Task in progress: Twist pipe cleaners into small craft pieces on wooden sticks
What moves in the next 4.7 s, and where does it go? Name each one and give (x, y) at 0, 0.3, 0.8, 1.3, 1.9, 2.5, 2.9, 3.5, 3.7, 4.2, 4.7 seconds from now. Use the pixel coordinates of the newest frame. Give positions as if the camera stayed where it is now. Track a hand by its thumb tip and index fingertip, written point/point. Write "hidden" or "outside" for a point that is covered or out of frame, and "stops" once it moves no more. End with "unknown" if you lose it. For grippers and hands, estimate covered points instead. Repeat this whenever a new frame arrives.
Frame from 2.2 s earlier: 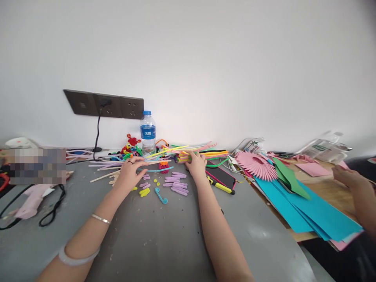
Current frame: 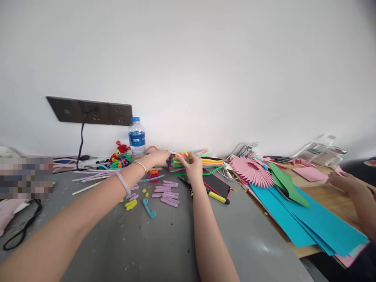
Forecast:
bundle of multicolored pipe cleaners: (197, 162) (199, 163) (199, 163) (198, 161) (188, 162) stops
long orange pipe cleaner: (153, 147) (159, 148) (164, 138) (153, 138) (148, 176) (148, 166) (154, 164) (162, 165) (163, 163) (166, 163) (163, 154)
left hand: (168, 166)/(170, 160) (159, 149)/(162, 146) (157, 132)/(158, 133) (155, 142)/(152, 142) (149, 180)/(149, 176) (147, 186)/(147, 186) (150, 188)/(150, 186) (142, 180)/(141, 179) (140, 178)/(139, 176) (140, 182)/(139, 183) (144, 185)/(143, 186)

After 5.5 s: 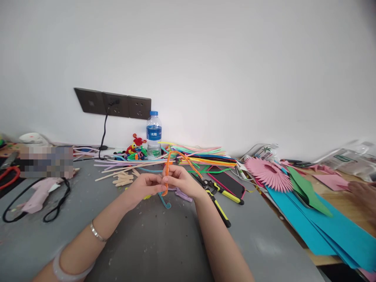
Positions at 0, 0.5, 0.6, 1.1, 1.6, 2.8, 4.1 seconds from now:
long orange pipe cleaner: (175, 152) (181, 154) (183, 154) (185, 163) (185, 160) (191, 164) (188, 161)
left hand: (169, 187)/(165, 190) (167, 183)/(161, 188) (166, 180)/(160, 185) (161, 171)/(157, 175) (162, 173)/(158, 182) (166, 181)/(161, 183) (154, 170)/(154, 173)
right hand: (161, 180)/(165, 181) (162, 175)/(165, 175) (163, 173)/(165, 173) (162, 172)/(165, 174) (164, 170)/(165, 173) (161, 172)/(168, 170) (166, 165)/(167, 166)

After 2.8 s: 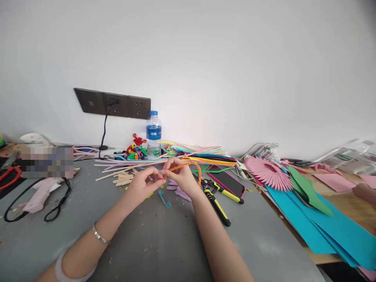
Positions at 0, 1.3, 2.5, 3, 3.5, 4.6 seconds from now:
long orange pipe cleaner: (190, 163) (188, 160) (184, 158) (178, 158) (175, 153) (172, 156)
yellow and black pliers: (219, 196) (219, 196) (219, 196) (219, 196) (219, 196) (248, 230)
left hand: (166, 180)/(161, 182) (153, 169)/(154, 173) (157, 173)/(158, 174) (153, 169)/(154, 168) (150, 166)/(148, 162) (150, 168)/(149, 167)
right hand: (161, 171)/(168, 170) (165, 164)/(167, 166) (164, 165)/(165, 167) (187, 153)/(184, 150) (208, 179)/(215, 163) (246, 232)/(238, 237)

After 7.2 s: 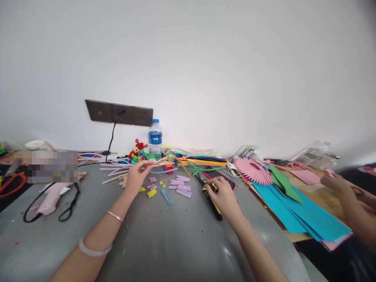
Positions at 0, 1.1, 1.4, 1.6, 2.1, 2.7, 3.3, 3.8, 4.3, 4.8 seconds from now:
long orange pipe cleaner: (178, 159) (203, 152) stops
short orange pipe cleaner piece: (152, 164) (155, 166) (158, 166) (159, 166) (164, 169) (163, 170) (162, 169) (163, 168) (162, 171) (162, 172)
left hand: (153, 165)/(153, 164) (157, 168)/(156, 167) (157, 168)/(156, 167) (157, 168)/(157, 168) (161, 171)/(161, 172) (161, 172)/(161, 173) (159, 171)/(160, 172) (161, 171)/(159, 173) (164, 172)/(160, 177) (163, 170)/(158, 177)
right hand: (206, 185)/(205, 183) (199, 149)/(200, 150) (163, 168)/(162, 164) (159, 168)/(158, 168) (163, 169)/(163, 170) (164, 168)/(164, 170) (164, 167)/(162, 167) (165, 166)/(167, 170) (163, 170)/(164, 173) (163, 171)/(164, 175)

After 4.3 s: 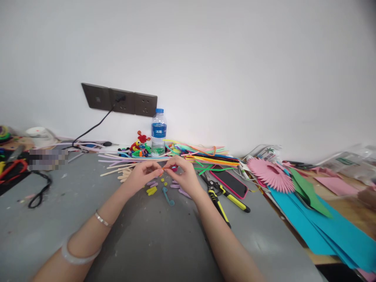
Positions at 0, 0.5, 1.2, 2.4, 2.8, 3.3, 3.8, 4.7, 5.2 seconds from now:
short orange pipe cleaner piece: (163, 168) (163, 170) (166, 178) (170, 175) (169, 174) (169, 171) stops
left hand: (165, 170)/(160, 175) (164, 168)/(158, 174) (168, 179)/(161, 186) (166, 177)/(164, 177) (166, 178)/(163, 175) (164, 173)/(162, 174) stops
right hand: (165, 168)/(165, 171) (164, 169)/(165, 173) (168, 180)/(168, 180) (174, 179)/(176, 177) (174, 177)/(175, 176) (167, 177)/(168, 168) (168, 173)/(168, 171) (173, 173)/(172, 170) (171, 173)/(170, 171)

